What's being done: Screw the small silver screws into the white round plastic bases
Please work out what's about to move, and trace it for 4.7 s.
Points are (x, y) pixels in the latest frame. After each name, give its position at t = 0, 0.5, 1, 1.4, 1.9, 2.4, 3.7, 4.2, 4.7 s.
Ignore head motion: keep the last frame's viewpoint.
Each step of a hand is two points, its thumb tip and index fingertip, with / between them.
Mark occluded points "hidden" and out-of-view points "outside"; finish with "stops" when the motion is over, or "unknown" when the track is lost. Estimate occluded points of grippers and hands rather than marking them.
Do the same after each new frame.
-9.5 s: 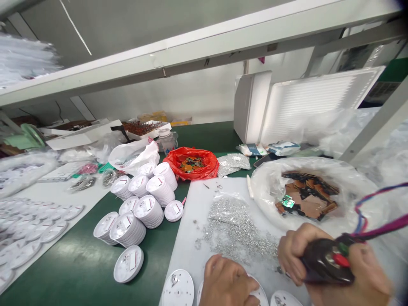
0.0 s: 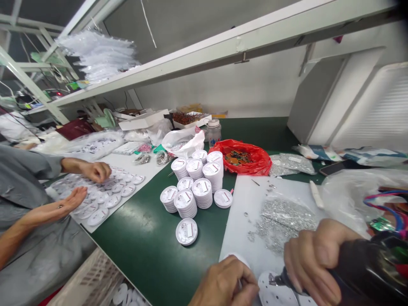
black electric screwdriver: hidden (324, 268) (294, 262) (275, 247) (274, 258) hidden hidden (311, 240) (272, 244)
left hand: (248, 294)/(252, 293) (265, 300)/(255, 287) (242, 284)/(241, 278) (243, 289)/(242, 282) (246, 289)/(242, 281) (243, 288)/(243, 279) (276, 259)/(261, 256) (264, 268)/(254, 267) (239, 284)/(239, 284)

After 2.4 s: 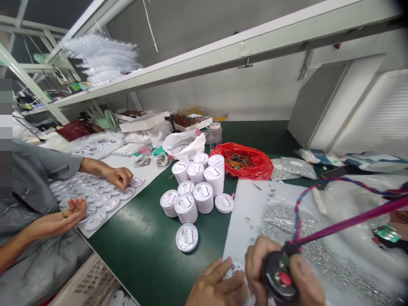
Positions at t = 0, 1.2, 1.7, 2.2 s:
black electric screwdriver: hidden hidden (320, 251) (280, 254)
left hand: (246, 298)/(246, 287) (281, 267)/(264, 263) (268, 277)/(257, 276) (243, 294)/(242, 293)

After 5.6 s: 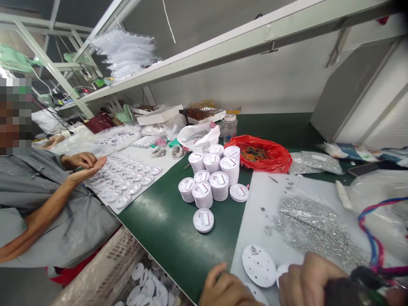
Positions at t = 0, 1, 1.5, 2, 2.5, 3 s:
black electric screwdriver: (354, 294) (368, 245) (376, 218) (363, 226) (334, 227) (372, 237)

